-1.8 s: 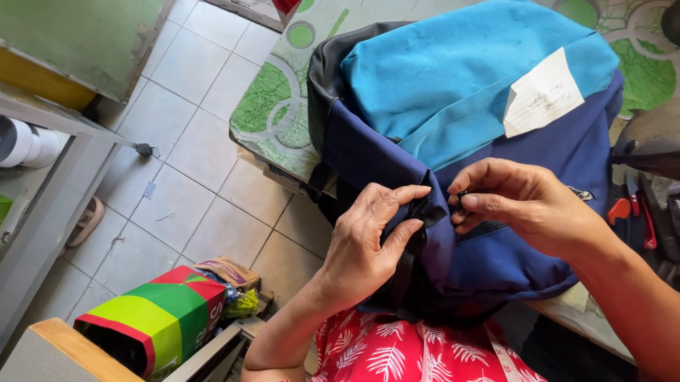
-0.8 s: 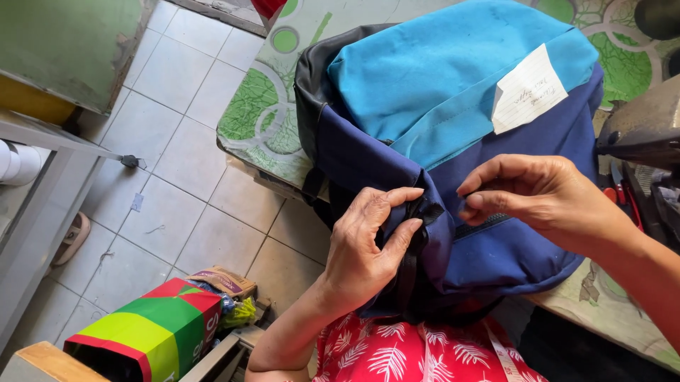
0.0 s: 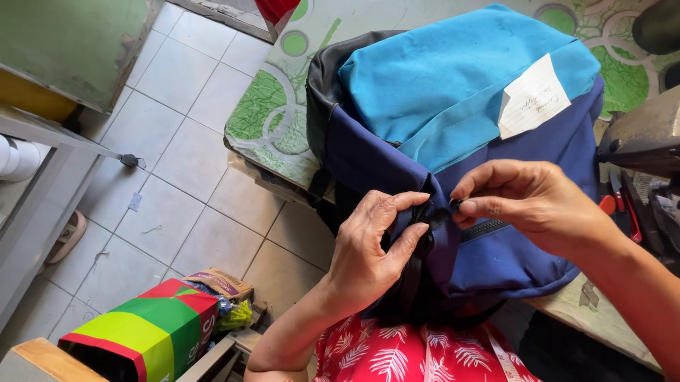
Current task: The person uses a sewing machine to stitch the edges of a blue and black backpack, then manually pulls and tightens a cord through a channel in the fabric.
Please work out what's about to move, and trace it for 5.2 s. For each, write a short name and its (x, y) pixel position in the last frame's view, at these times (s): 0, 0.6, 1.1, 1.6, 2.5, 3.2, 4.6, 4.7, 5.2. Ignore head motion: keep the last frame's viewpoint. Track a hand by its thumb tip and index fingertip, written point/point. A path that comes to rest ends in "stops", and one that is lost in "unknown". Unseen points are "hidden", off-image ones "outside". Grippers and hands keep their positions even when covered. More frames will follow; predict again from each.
small black zipper slider: (456, 204) (441, 198) (439, 196) (442, 197) (448, 209) (449, 210) (443, 207) stops
left hand: (424, 224)/(424, 198) (424, 223)/(420, 195) (428, 217)/(421, 196) (430, 222)/(432, 196) (431, 220)/(425, 212) (431, 220)/(426, 212) (423, 215)/(427, 192) (422, 218)/(429, 192) (423, 212)/(421, 195)
right hand: (467, 207)/(458, 196) (450, 205)/(441, 194) (449, 200)/(437, 193) (455, 203)/(440, 199) (462, 208)/(452, 201) (463, 211)/(455, 202) (447, 219)/(459, 202) stops

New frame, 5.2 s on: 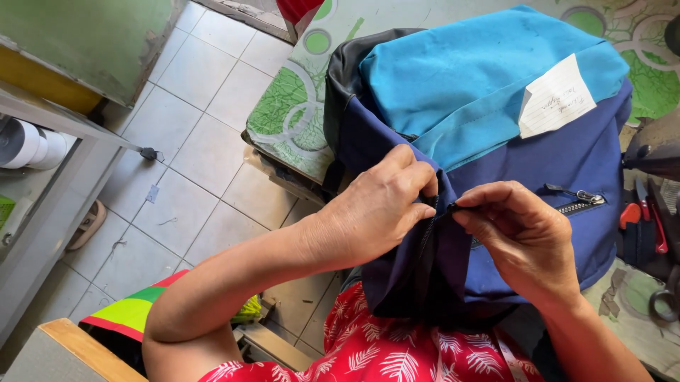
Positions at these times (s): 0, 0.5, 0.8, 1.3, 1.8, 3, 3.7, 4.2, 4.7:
left hand: (432, 214)/(430, 196) (444, 206)/(439, 198) (443, 208)/(442, 204) (436, 195)/(434, 194) (436, 196)/(431, 190) (429, 206)/(438, 189) (425, 205)/(437, 186) (430, 207)/(435, 192) (427, 207)/(437, 184)
right hand: (461, 219)/(467, 203) (466, 215)/(473, 200) (463, 214)/(468, 201) (462, 208)/(464, 200) (461, 205)/(462, 197) (462, 209)/(456, 207) (459, 211)/(453, 207) (458, 209)/(453, 211) (456, 212)/(453, 196)

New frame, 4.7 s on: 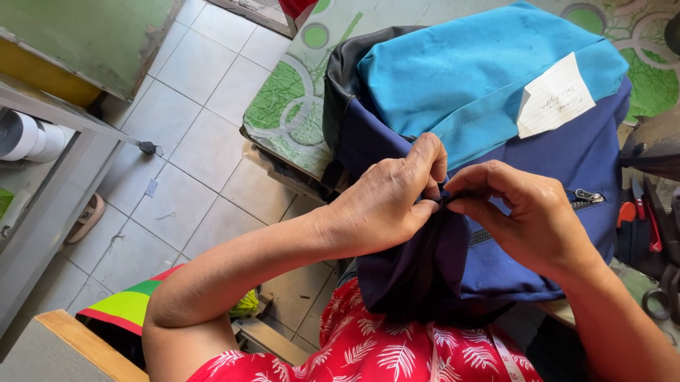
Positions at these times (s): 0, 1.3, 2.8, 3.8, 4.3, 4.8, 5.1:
small black zipper slider: (444, 198) (444, 201) (441, 207) (448, 213) stops
left hand: (426, 201)/(436, 178) (430, 195)/(435, 177) (432, 217)/(412, 194) (441, 220)/(420, 210) (440, 221)/(421, 210) (444, 221)/(442, 205) (443, 219)/(445, 209)
right hand: (454, 206)/(451, 191) (454, 209)/(448, 198) (451, 213)/(444, 203) (455, 217)/(450, 216) (460, 221)/(455, 219) stops

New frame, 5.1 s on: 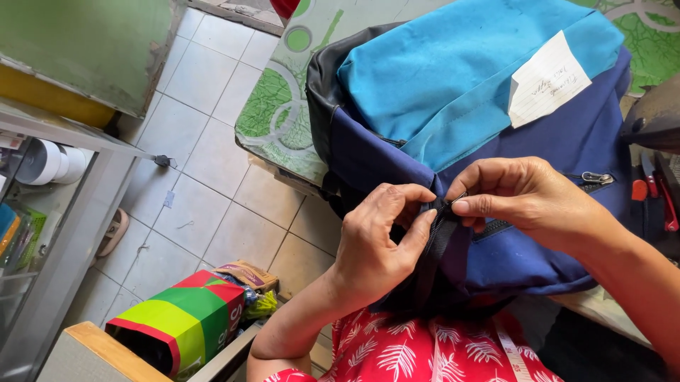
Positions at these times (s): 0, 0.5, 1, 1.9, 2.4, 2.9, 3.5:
left hand: (431, 211)/(432, 200) (443, 213)/(437, 204) (439, 199)/(451, 181) (437, 197)/(440, 194) (435, 194)/(439, 193) stops
right hand: (456, 208)/(449, 207) (457, 212)/(448, 210) (455, 203)/(446, 199) (456, 199)/(451, 195) (454, 201)/(448, 192) (452, 204)/(452, 195) (455, 201)/(454, 201)

